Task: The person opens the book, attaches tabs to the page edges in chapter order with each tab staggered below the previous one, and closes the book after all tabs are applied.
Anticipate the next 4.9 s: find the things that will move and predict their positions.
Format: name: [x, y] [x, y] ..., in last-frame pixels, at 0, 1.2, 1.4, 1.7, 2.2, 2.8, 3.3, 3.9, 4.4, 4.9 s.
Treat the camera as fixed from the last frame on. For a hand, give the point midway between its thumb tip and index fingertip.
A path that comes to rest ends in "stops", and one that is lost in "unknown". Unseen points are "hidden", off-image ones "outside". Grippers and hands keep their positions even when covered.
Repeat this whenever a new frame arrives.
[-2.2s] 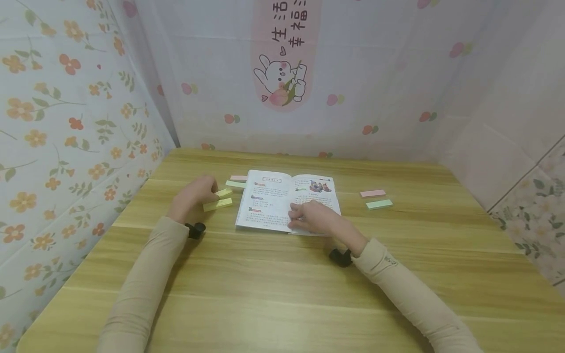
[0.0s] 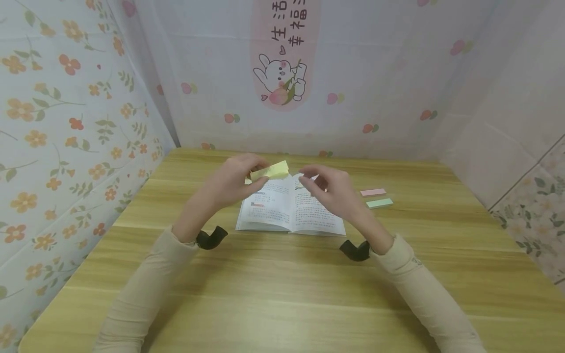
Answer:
yellow sticky tab pad: [269, 172] [281, 179] [279, 176] [284, 175] [310, 179] [348, 192] [377, 204] [385, 211] [390, 218] [387, 219]
single yellow sticky tab: hidden [291, 177] [302, 166] [322, 150] [342, 139] [376, 129] [391, 127] stops
left hand: [270, 175] [279, 182] [278, 178] [285, 176] [310, 180] [344, 194] [372, 207] [379, 215] [382, 218] [384, 217]
right hand: [303, 178] [313, 177] [323, 168] [346, 153] [365, 142] [399, 133] [413, 132] stops

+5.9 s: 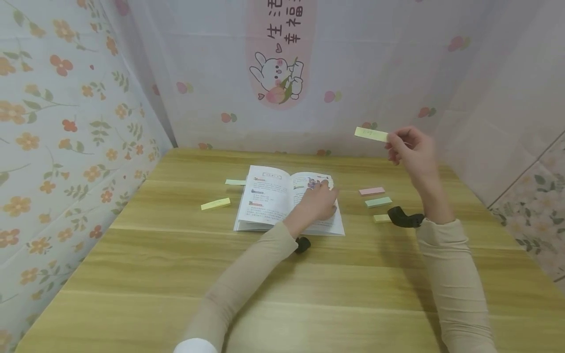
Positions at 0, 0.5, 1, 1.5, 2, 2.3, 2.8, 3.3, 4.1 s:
single yellow sticky tab: [372, 134] [354, 148] [343, 168] [340, 184] [341, 196] [341, 197] [341, 199] [341, 200] hidden
left hand: [340, 198] [323, 197] [319, 199] [320, 203] [322, 205] [324, 205] [326, 205] stops
right hand: [393, 137] [374, 148] [360, 166] [357, 182] [358, 193] [357, 194] [357, 197] [357, 197] [340, 203]

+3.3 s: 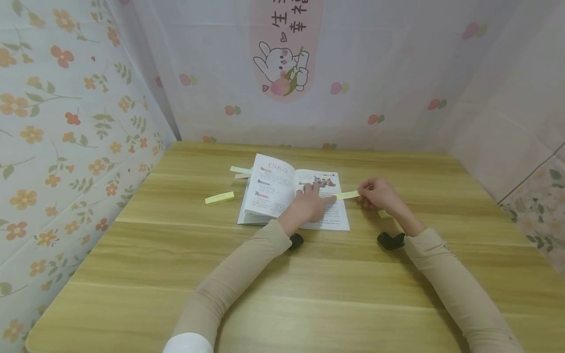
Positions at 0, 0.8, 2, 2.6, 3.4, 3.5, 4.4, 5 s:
left hand: [332, 202] [333, 203] [334, 202] [332, 200] [327, 197] [325, 196] [302, 203] [294, 209]
right hand: [363, 192] [345, 198] [346, 200] [345, 199] [337, 197] [338, 199] [334, 218] [338, 218]

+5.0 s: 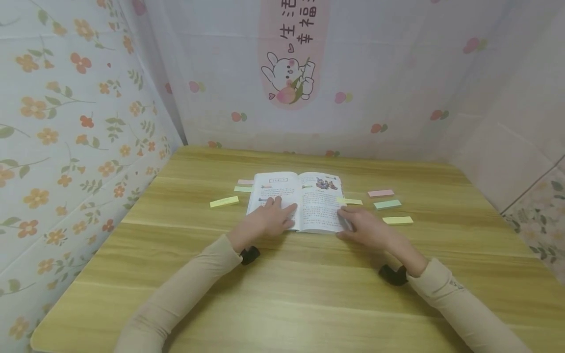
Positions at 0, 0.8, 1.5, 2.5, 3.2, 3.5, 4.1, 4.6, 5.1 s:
single yellow sticky tab: [350, 201] [348, 202] [344, 197] [323, 153] [287, 156] [263, 158] [245, 175] [241, 190] [244, 196]
left hand: [298, 214] [304, 216] [306, 222] [314, 189] [298, 180] [281, 187] [273, 199] [270, 207] [280, 209]
right hand: [341, 224] [339, 228] [339, 218] [310, 200] [293, 199] [291, 205] [292, 216] [291, 219] [292, 214]

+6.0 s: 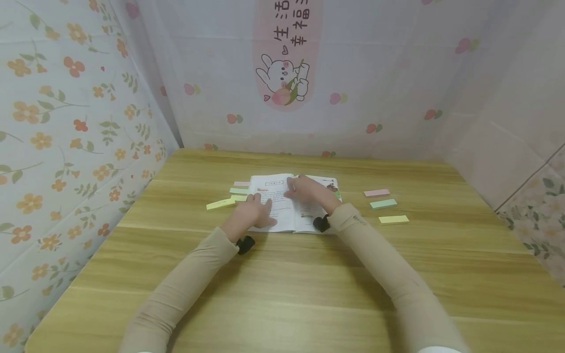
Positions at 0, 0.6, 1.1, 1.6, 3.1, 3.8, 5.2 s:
right hand: [291, 192] [288, 183] [292, 197] [295, 205] [297, 229] stops

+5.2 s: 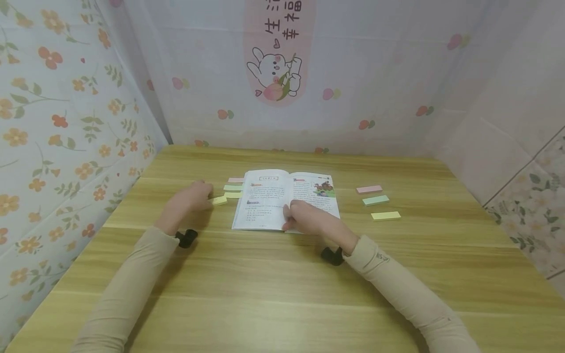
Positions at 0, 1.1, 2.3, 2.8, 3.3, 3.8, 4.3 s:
yellow sticky tab pad: [215, 201] [223, 186] [264, 188] [266, 191] [264, 191] [269, 182] [287, 185]
single yellow sticky tab: hidden hidden hidden hidden [268, 187] [290, 166] [327, 143]
left hand: [210, 204] [216, 191] [263, 191] [267, 193] [265, 191] [266, 187] [285, 189]
right hand: [290, 228] [290, 210] [290, 182] [284, 193] [289, 187] [311, 165] [347, 146]

